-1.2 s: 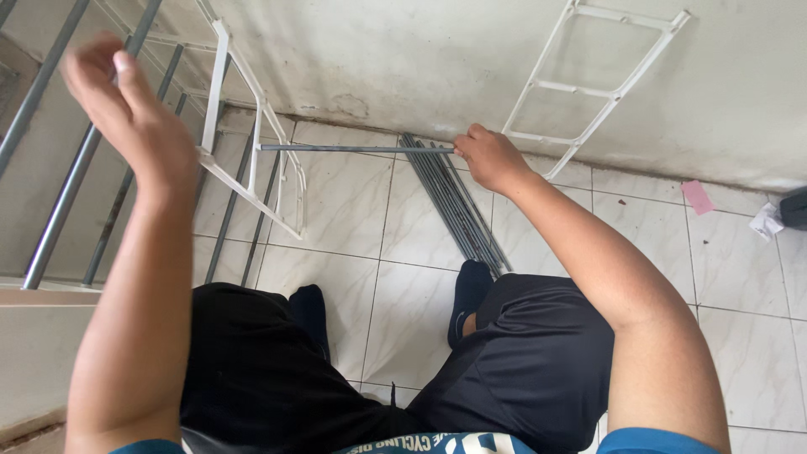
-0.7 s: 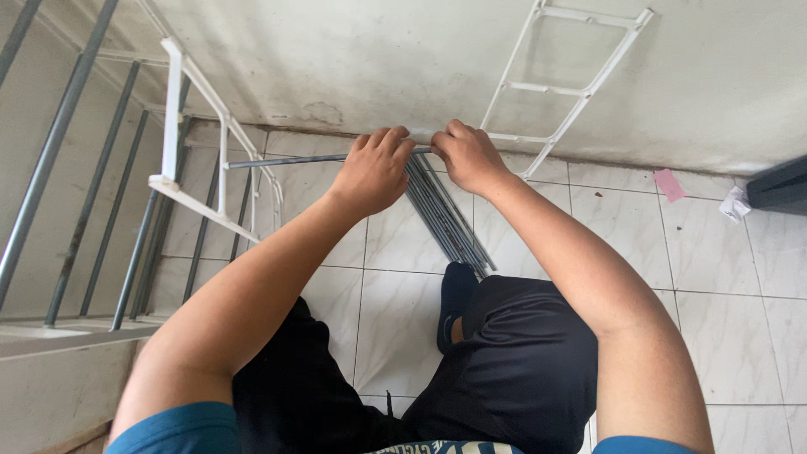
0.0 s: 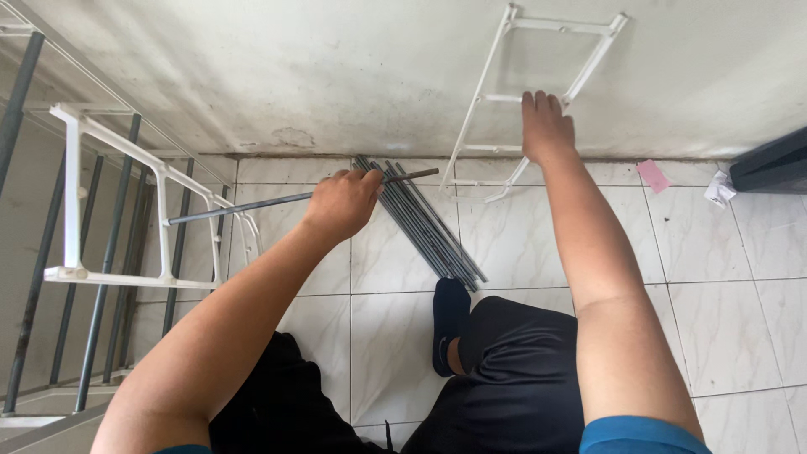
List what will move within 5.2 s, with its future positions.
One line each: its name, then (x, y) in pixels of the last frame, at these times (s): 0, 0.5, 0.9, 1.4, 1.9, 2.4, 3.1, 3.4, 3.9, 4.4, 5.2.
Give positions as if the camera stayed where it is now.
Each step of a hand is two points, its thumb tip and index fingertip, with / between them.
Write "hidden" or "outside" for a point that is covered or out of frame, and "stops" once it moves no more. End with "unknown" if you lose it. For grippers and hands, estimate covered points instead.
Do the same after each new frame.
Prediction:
gray metal rod: (303, 197) (299, 195) (294, 196) (295, 195) (293, 194) (299, 204) (305, 212) (301, 217) (299, 213) (290, 214) (294, 228)
white plastic rack side frame: (164, 223) (160, 219) (152, 216) (154, 218) (151, 215) (163, 244) (171, 269) (168, 267) (165, 263) (156, 266) (153, 274)
white plastic rack side frame: (523, 100) (517, 124) (455, 163) (433, 178) (429, 178) (435, 170) (436, 160) (432, 173) (426, 172) (421, 167) (430, 187)
left hand: (377, 190)/(372, 185) (380, 188)/(373, 185) (380, 189)/(374, 186) (381, 189)/(375, 188) (376, 187)/(374, 185) (381, 188)/(382, 185) (381, 187)/(388, 182) (381, 193)/(386, 191) (380, 188)/(382, 189) (374, 187)/(368, 187) (391, 202)/(379, 207)
right hand: (530, 126)/(524, 86) (519, 127)/(524, 121) (473, 172)/(459, 159) (445, 180)/(431, 169) (439, 185)/(426, 172) (425, 189)/(430, 165) (424, 194)/(441, 140) (410, 193)/(431, 155) (410, 187)/(419, 142) (516, 97)/(502, 107) (420, 181)/(419, 197)

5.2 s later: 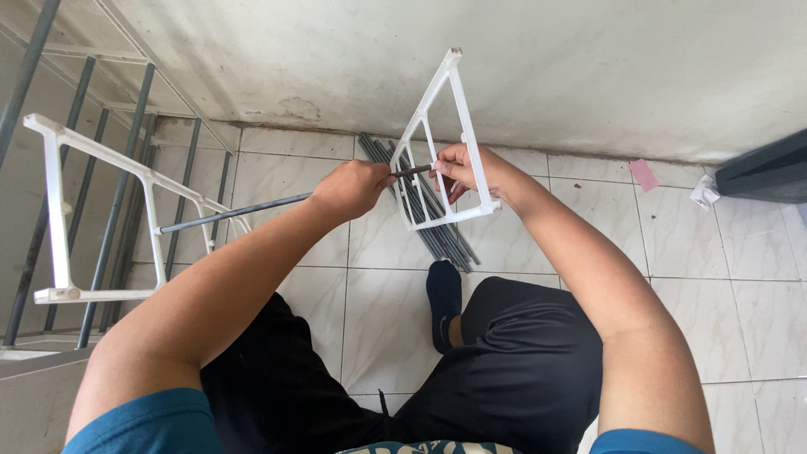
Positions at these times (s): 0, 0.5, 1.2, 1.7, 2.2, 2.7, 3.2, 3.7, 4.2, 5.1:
gray metal rod: (296, 198) (292, 202) (292, 195) (289, 186) (289, 191) (291, 198) (293, 194) (289, 196) (289, 191) (310, 186)
white plastic rack side frame: (155, 231) (149, 232) (147, 229) (144, 214) (144, 215) (147, 231) (144, 225) (136, 225) (132, 217) (174, 221)
white plastic rack side frame: (434, 164) (431, 169) (434, 161) (428, 158) (431, 164) (432, 164) (440, 161) (439, 162) (442, 163) (455, 148)
left hand: (394, 179)/(381, 184) (390, 187)/(377, 188) (394, 176)/(374, 178) (391, 172)/(368, 176) (393, 177)/(372, 183) (395, 181)/(374, 185) (401, 178)/(377, 179) (400, 180)/(376, 184) (403, 180)/(378, 181) (416, 166)/(390, 169)
right hand: (423, 159)/(422, 176) (420, 165)/(419, 183) (423, 157)/(422, 175) (419, 155)/(417, 173) (420, 160)/(424, 180) (421, 159)/(426, 182) (430, 158)/(435, 179) (430, 162)/(433, 181) (434, 161)/(437, 182) (444, 140)/(448, 159)

